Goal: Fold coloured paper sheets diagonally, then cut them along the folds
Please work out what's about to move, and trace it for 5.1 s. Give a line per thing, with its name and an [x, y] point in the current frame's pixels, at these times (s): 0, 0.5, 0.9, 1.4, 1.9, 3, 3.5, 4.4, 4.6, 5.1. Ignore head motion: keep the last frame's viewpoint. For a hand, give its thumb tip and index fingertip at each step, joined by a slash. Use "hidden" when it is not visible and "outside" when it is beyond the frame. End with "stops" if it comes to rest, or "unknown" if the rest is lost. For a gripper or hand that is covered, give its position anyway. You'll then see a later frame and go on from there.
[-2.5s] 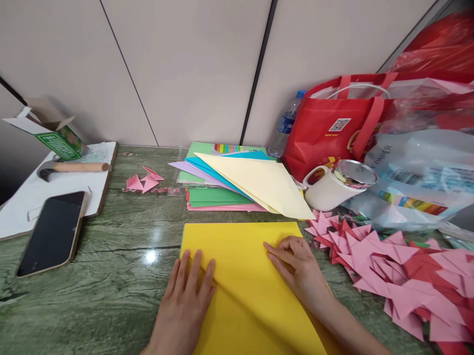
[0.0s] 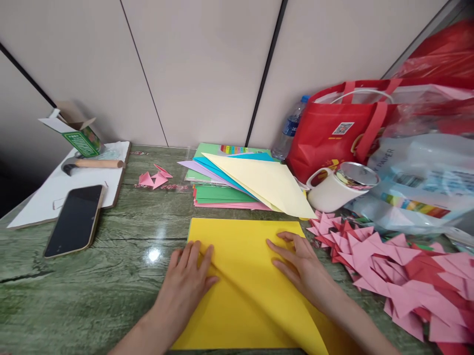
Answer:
yellow paper sheet: [257, 266] [256, 260] [262, 259] [265, 266] [267, 265] [257, 259] [255, 257] [267, 256] [261, 255] [298, 161]
left hand: [214, 270]/[211, 250] [214, 281]/[219, 250] [274, 297]/[266, 262] [269, 291]/[275, 261] [276, 334]/[285, 288] outside [215, 289]/[221, 249] [191, 250]/[187, 219] [183, 241]/[178, 213] [190, 249]/[193, 228]
right hand: [276, 259]/[267, 244] [277, 258]/[268, 243] [275, 259]/[267, 241] [276, 255]/[267, 241] [277, 256]/[268, 241] [277, 255]/[268, 242] [278, 255]/[268, 242] [269, 340]/[252, 322] [282, 311]/[266, 298] [309, 175]/[290, 167]

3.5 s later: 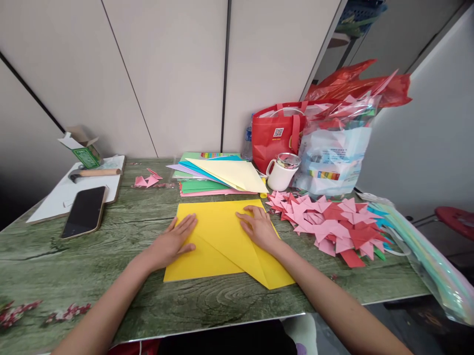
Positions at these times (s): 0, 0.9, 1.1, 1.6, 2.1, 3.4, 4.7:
yellow paper sheet: [233, 235] [240, 229] [234, 227] [249, 155] [234, 173] stops
yellow paper sheet: [204, 259] [204, 259] [204, 259] [204, 259] [219, 235] [225, 234] [231, 227]
left hand: [196, 245]/[201, 220] [178, 223]/[174, 203] [172, 217]/[167, 199] [178, 226]/[180, 212] [177, 227]/[182, 216] [162, 229]/[180, 215] [189, 226]/[203, 218]
right hand: [244, 222]/[237, 215] [234, 269]/[223, 261] [237, 243]/[229, 239] [236, 153]/[232, 153] [185, 263]/[190, 247] [228, 225]/[225, 209] [233, 214]/[229, 216]

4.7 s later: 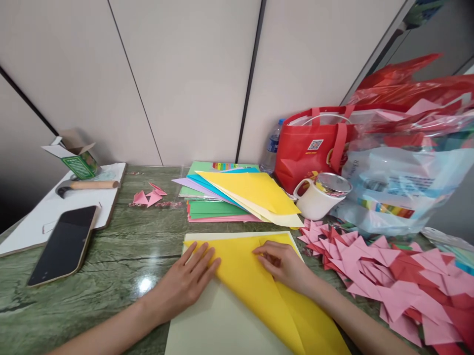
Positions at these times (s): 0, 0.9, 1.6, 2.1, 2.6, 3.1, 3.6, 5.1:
yellow paper sheet: [259, 279] [261, 281] [250, 260] [249, 262] [249, 263] stops
left hand: [200, 273]/[220, 261] [195, 268]/[217, 257] [194, 267]/[217, 255] [196, 269]/[216, 256] [204, 269]/[214, 252] [204, 270]/[215, 253] [203, 270]/[214, 254] [205, 269]/[211, 255]
right hand: [260, 256]/[253, 257] [265, 251]/[258, 250] [268, 251]/[256, 246] stops

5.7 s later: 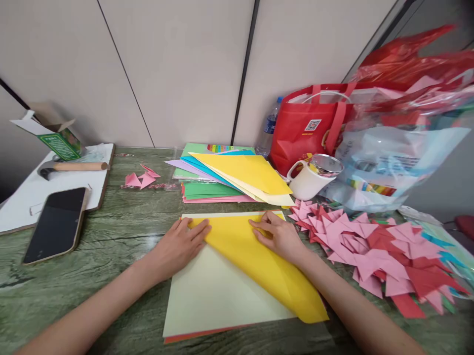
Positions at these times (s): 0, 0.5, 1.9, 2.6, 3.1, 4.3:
yellow paper sheet: [256, 251] [258, 253] [247, 246] [248, 247] [248, 246] [248, 216]
left hand: [201, 243]/[212, 230] [240, 279]/[246, 239] outside/[279, 300] [196, 256]/[197, 220] [190, 245]/[182, 213] [185, 237]/[180, 213]

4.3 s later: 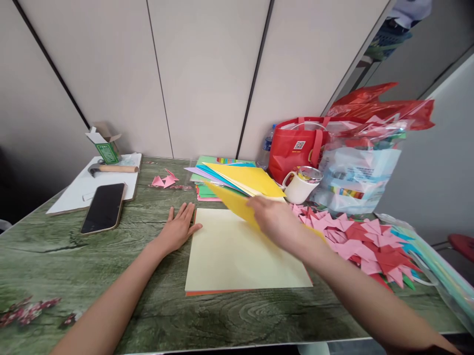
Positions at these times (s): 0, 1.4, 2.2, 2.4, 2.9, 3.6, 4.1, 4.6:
yellow paper sheet: [250, 210] [253, 181] stops
pale green paper sheet: [241, 251] [246, 249] [244, 238] [248, 237] [250, 229] [244, 229] stops
left hand: [199, 224]/[196, 206] [198, 223]/[199, 210] [214, 236]/[223, 227] [216, 237]/[225, 229] [212, 234]/[226, 227] [214, 242]/[224, 228] stops
right hand: [262, 212]/[250, 212] [204, 292]/[202, 287] [253, 230]/[248, 230] [256, 228]/[250, 228] [258, 220]/[255, 220] [256, 222]/[251, 222] [255, 221]/[251, 220] [255, 222]/[249, 218]

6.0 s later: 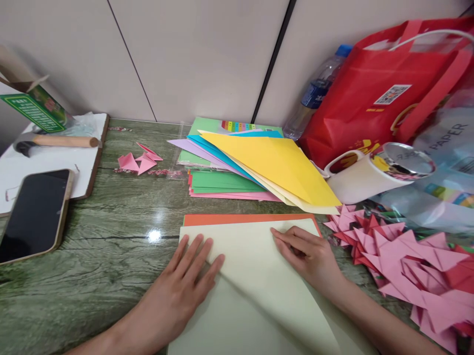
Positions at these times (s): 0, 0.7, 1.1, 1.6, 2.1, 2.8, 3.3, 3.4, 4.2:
pale green paper sheet: [261, 274] [260, 274] [260, 274] [260, 273] [261, 274] [261, 276] [271, 278] [270, 278] [282, 294]
left hand: [196, 277]/[224, 260] [193, 277]/[224, 258] [199, 280]/[225, 259] [195, 278]/[225, 260] [206, 278]/[224, 257] [208, 279]/[225, 256] [216, 293]/[227, 257] [228, 305]/[226, 257] outside/[301, 324]
right hand: [281, 240]/[268, 233] [280, 240]/[270, 233] [280, 240]/[269, 233] [281, 240]/[270, 234] [281, 239]/[270, 235] [281, 239]/[269, 234] [276, 251]/[273, 244] [276, 253]/[275, 248] [278, 243]/[271, 239]

